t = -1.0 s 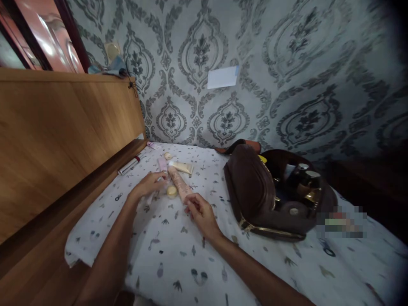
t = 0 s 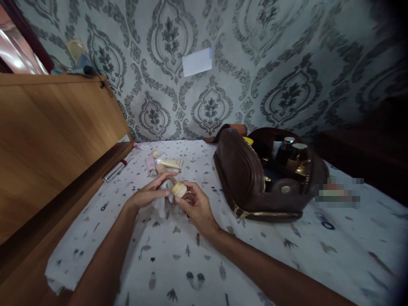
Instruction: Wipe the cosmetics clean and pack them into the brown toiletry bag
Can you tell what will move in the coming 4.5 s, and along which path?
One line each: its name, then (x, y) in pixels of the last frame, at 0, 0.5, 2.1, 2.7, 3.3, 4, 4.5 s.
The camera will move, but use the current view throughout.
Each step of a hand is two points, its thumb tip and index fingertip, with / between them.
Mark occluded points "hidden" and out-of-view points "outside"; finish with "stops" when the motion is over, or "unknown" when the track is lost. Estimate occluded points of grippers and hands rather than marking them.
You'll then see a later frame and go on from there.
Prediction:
small cream jar with gold lid: (179, 190) (183, 191) (178, 193) (179, 192) (179, 194) (188, 186) (187, 187)
white wipe: (164, 196) (172, 199) hidden (177, 203) (178, 206) (180, 192) (181, 195)
left hand: (171, 192)/(178, 174) (180, 184)/(188, 180) unknown
right hand: (176, 197)/(180, 186) (178, 196)/(186, 190) (176, 205)/(179, 187) (175, 203)/(184, 190) (185, 193)/(182, 197) (199, 179)/(189, 189) (191, 184)/(188, 186)

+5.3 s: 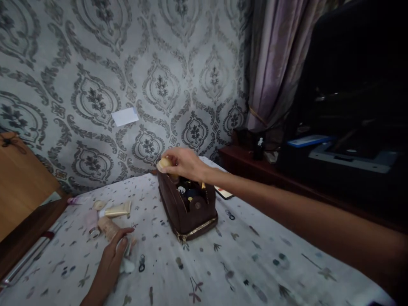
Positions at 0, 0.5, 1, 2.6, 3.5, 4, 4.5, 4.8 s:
small cream jar with gold lid: (164, 165) (180, 174) hidden (181, 180) stops
white wipe: (127, 259) (128, 260) (128, 261) (130, 256) (128, 251) (122, 257) (79, 225) (82, 221)
left hand: (127, 236)/(132, 231) (128, 238)/(135, 233) (131, 240)/(137, 234) (132, 240)/(139, 236) (135, 240)/(141, 239) (125, 234)/(132, 240) (83, 219)/(88, 223) (94, 206)/(90, 203)
right hand: (162, 169)/(162, 160) (180, 176)/(176, 173) unknown

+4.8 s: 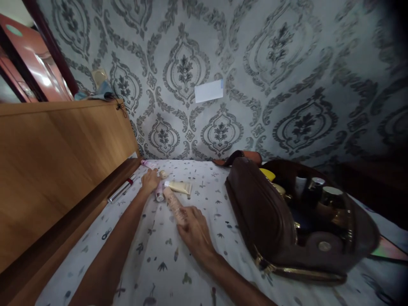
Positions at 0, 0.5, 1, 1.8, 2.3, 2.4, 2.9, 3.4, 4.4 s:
small cream jar with gold lid: (163, 174) (165, 174) (166, 171) (203, 236) (197, 251) (199, 248) (206, 239) (201, 244) (198, 242)
white wipe: (153, 183) (157, 179) (160, 175) (183, 243) (183, 253) (185, 252) (191, 248) (188, 253) (193, 249)
left hand: (161, 175)/(158, 171) (166, 174)/(162, 170) (166, 176)/(165, 170) (189, 234)/(191, 229) (190, 238)/(191, 237) (191, 238)/(193, 237) (192, 244)/(196, 240) (192, 239)/(197, 238) (198, 249)/(200, 234)
right hand: (184, 224)/(179, 211) (189, 226)/(179, 210) (185, 218)/(181, 211) (200, 246)/(200, 230) (196, 258)/(194, 243) (197, 257)/(195, 241) (202, 248)/(205, 231) (198, 258)/(199, 233) (202, 248)/(204, 247)

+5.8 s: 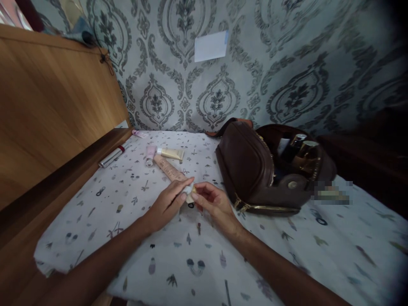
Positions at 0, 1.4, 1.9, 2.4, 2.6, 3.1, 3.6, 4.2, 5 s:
white wipe: (187, 191) (180, 187) (181, 184) (183, 186) (182, 187) (177, 201) (181, 192) (183, 185) (184, 186)
left hand: (187, 192)/(196, 179) (183, 185)/(183, 180) (184, 191)/(187, 173) (184, 187)/(188, 179) (188, 189)/(191, 185) (181, 181)/(188, 188) (188, 187)/(190, 186) (186, 190)/(187, 177) (186, 190)/(187, 177)
right hand: (191, 194)/(193, 190) (192, 194)/(190, 189) (191, 192)/(191, 186) (189, 196)/(191, 185) (186, 200)/(189, 188) (184, 202)/(190, 189) (188, 197)/(193, 184) (188, 196)/(194, 181) (193, 190)/(194, 180)

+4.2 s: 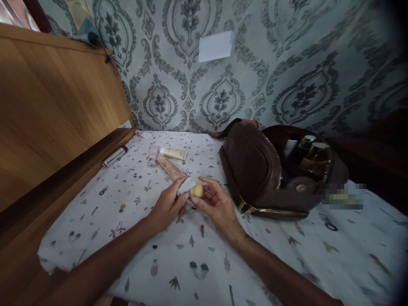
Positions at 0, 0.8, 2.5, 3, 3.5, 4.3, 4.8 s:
small cream jar with gold lid: (197, 191) (197, 190) (202, 184) (205, 185) (205, 188) (383, 117) (307, 142)
white wipe: (186, 186) (187, 187) (189, 196) (186, 195) (183, 195) (184, 193) (188, 196)
left hand: (190, 191)/(190, 178) (189, 191)/(190, 178) (191, 196)/(193, 187) unknown
right hand: (191, 197)/(197, 182) (196, 191)/(197, 181) (211, 182)/(203, 189) (212, 185)/(205, 186) (211, 193)/(206, 186) (385, 125)/(374, 113) (308, 149)/(308, 141)

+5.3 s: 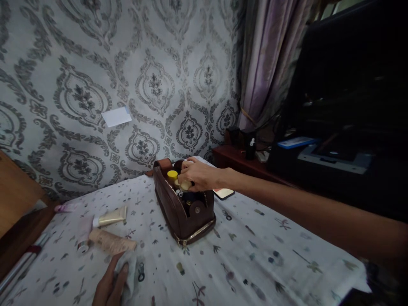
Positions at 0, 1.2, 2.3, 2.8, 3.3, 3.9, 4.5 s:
small cream jar with gold lid: (185, 184) (187, 192) hidden hidden hidden hidden (179, 193)
white wipe: (127, 271) (130, 270) (130, 272) (130, 272) (130, 273) (130, 270) (122, 260)
right hand: (189, 188)/(185, 187) (190, 188)/(186, 189) (187, 191)/(186, 188) (187, 189)/(187, 189) (184, 188)/(182, 186) (170, 194)/(173, 192) outside

